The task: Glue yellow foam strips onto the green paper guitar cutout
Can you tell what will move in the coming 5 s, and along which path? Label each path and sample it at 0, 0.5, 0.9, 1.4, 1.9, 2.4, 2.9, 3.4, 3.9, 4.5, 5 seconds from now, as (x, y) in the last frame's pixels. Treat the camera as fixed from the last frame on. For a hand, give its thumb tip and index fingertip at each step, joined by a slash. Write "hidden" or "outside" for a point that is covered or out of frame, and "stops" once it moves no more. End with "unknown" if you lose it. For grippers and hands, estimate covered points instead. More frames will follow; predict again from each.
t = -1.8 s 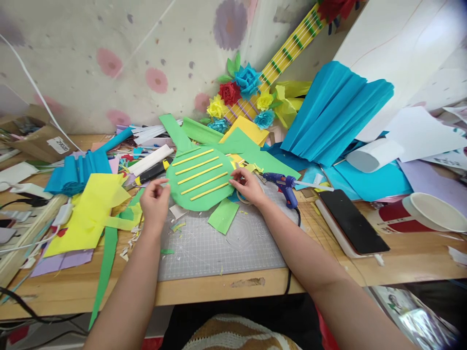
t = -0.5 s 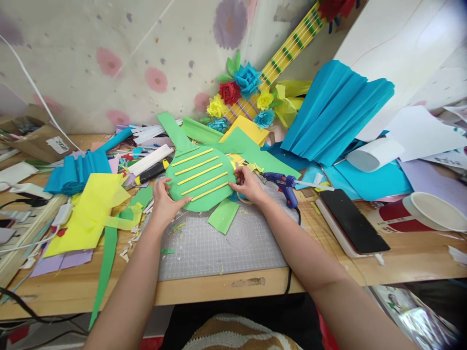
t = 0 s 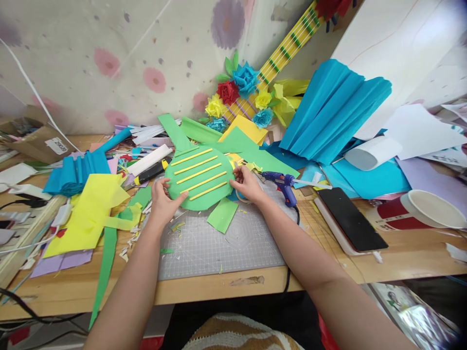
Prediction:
green paper guitar cutout with yellow strips: (197, 175) (196, 175) (197, 176) (196, 177) (193, 186) (186, 204) (196, 204) (205, 189) (198, 163) (219, 155) (226, 155)
left hand: (186, 194)/(170, 180) (193, 197)/(173, 182) (192, 197)/(172, 181) (169, 189)/(165, 181) (162, 195)/(157, 190) (160, 226)/(160, 219) (176, 235)/(175, 224) (161, 204)/(161, 175) (156, 177)/(151, 156) (183, 176)/(172, 159) (200, 172)/(191, 158)
right hand: (229, 181)/(234, 174) (224, 183)/(234, 175) (225, 181)/(235, 176) (232, 178)/(235, 171) (233, 179)/(238, 172) (226, 182)/(227, 178) (227, 175)/(229, 175) (232, 160)/(233, 156) (251, 124)/(255, 120) (257, 171)/(253, 177) (244, 184)/(247, 194)

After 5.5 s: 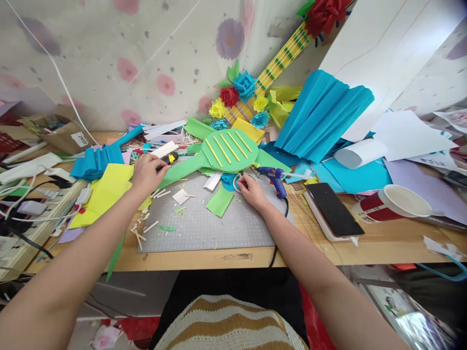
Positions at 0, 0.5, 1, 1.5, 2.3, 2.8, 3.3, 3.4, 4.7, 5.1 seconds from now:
blue hot glue gun: (274, 176) (274, 176) (274, 176) (272, 172) (241, 166) (248, 163) (247, 164) (246, 165) (252, 163) (247, 166)
short white stick: hidden (169, 189) (196, 172) (189, 167) (198, 175) (198, 161) (198, 161) (198, 161) (204, 163) (206, 169)
left hand: (169, 164)/(166, 166) (169, 190)/(166, 192) (202, 177)/(194, 167) (194, 170)/(185, 163) (202, 183)/(196, 170) (201, 166)/(198, 157) (201, 166)/(198, 157) (201, 166)/(198, 157) (208, 168)/(202, 157) (208, 177)/(204, 165)
right hand: (238, 183)/(240, 186) (238, 181)/(246, 190) (264, 196)/(271, 201) (266, 178)/(274, 183) (233, 172)/(235, 177) (241, 170)/(240, 175) (239, 172)/(238, 176) (239, 172)/(238, 176) (242, 170)/(242, 175) (240, 175)/(241, 178)

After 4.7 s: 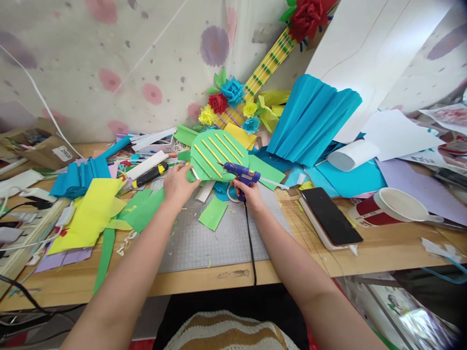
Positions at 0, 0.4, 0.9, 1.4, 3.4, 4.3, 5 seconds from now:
blue hot glue gun: (243, 174) (238, 178) (230, 188) (229, 188) (232, 186) (231, 190) (238, 180)
short white stick: (195, 174) (197, 181) (197, 187) (198, 189) (203, 193) (200, 191) (188, 186)
left hand: (199, 180)/(193, 168) (200, 189)/(194, 176) (203, 196)/(197, 181) (203, 198)/(198, 183) (206, 202)/(204, 186) (205, 199)/(200, 184) (194, 191)/(184, 183)
right hand: (234, 181)/(235, 185) (232, 186)/(234, 189) (225, 197)/(230, 197) (225, 198)/(231, 200) (226, 194)/(230, 195) (226, 199)/(235, 200) (232, 187)/(239, 193)

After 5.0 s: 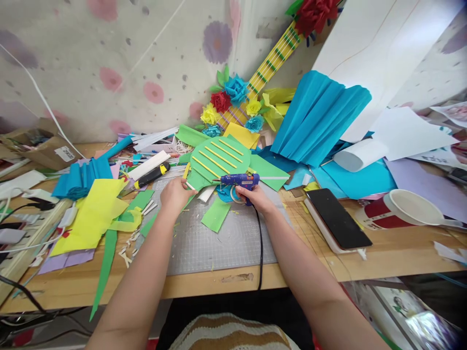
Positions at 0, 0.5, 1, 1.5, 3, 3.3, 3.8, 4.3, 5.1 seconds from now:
blue hot glue gun: (242, 181) (242, 180) (243, 180) (244, 179) (255, 173) (255, 172) (255, 173) (256, 172) (270, 166)
left hand: (196, 192)/(186, 183) (199, 189)/(191, 183) (200, 189)/(192, 184) (202, 190)/(190, 178) (195, 200)/(199, 187) (196, 201)/(199, 187) (196, 202)/(199, 187) (195, 195)/(191, 175) (195, 190)/(181, 172)
right hand: (235, 188)/(242, 194) (235, 187)/(241, 191) (236, 186)/(238, 187) (238, 185)/(242, 190) (248, 174)/(248, 185) (248, 175)/(248, 185) (247, 175)/(247, 185) (249, 174)/(247, 184) (263, 167)/(259, 177)

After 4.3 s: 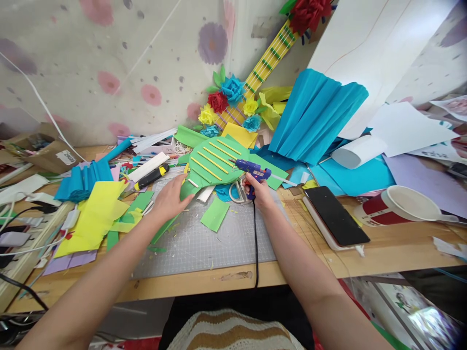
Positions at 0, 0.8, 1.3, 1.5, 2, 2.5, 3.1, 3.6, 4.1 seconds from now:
green paper guitar cutout with yellow strips: (216, 162) (216, 160) (236, 169) (238, 171) (248, 171) stops
blue hot glue gun: (253, 171) (267, 165) (298, 157) (279, 163) (251, 173) (233, 185) (243, 177) stops
short white stick: (193, 183) (190, 179) (201, 176) (208, 174) (213, 167) stops
short white stick: hidden hidden hidden hidden hidden (151, 210) (185, 168) (201, 171) (202, 170)
left hand: (193, 196)/(190, 176) (195, 190)/(180, 173) (197, 187)/(192, 163) (205, 185)/(200, 161) (196, 179)/(192, 157) (153, 206)/(148, 206) (186, 174)/(186, 170) (204, 172)/(197, 162) (202, 171)/(195, 166)
right hand: (247, 173)/(245, 183) (261, 166)/(257, 176) (293, 159)/(284, 168) (270, 165)/(267, 172) (244, 179)/(250, 179) (227, 190)/(235, 190) (236, 181)/(243, 184) stops

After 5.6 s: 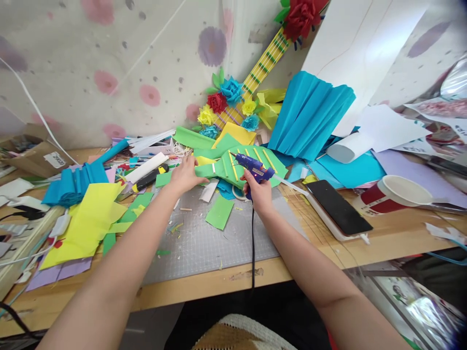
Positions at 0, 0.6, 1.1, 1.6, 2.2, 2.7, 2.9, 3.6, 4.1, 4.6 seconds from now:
green paper guitar cutout with yellow strips: (244, 165) (234, 167) stops
blue hot glue gun: (255, 167) (258, 165) (258, 165) (257, 166) (255, 165) (256, 167) (247, 173) (236, 182) (237, 179) (263, 167)
short white stick: (214, 168) (207, 180) stops
short white stick: hidden hidden hidden hidden hidden (186, 178) (189, 193) (194, 193) (199, 188) (190, 189)
left hand: (206, 181)/(197, 165) (205, 194)/(193, 181) (210, 187)/(204, 176) (210, 187)/(203, 180) (209, 187)/(203, 181) (197, 179)/(193, 174) (193, 183)/(193, 180) (197, 187)/(193, 184) (204, 190)/(203, 189) (200, 188)/(196, 188)
right hand: (246, 170)/(243, 180) (251, 167)/(248, 177) (249, 168)/(247, 178) (247, 168)/(246, 178) (246, 169)/(245, 178) (245, 170)/(246, 179) (237, 177)/(239, 185) (226, 187)/(230, 194) (228, 187)/(228, 190) (252, 176)/(251, 178)

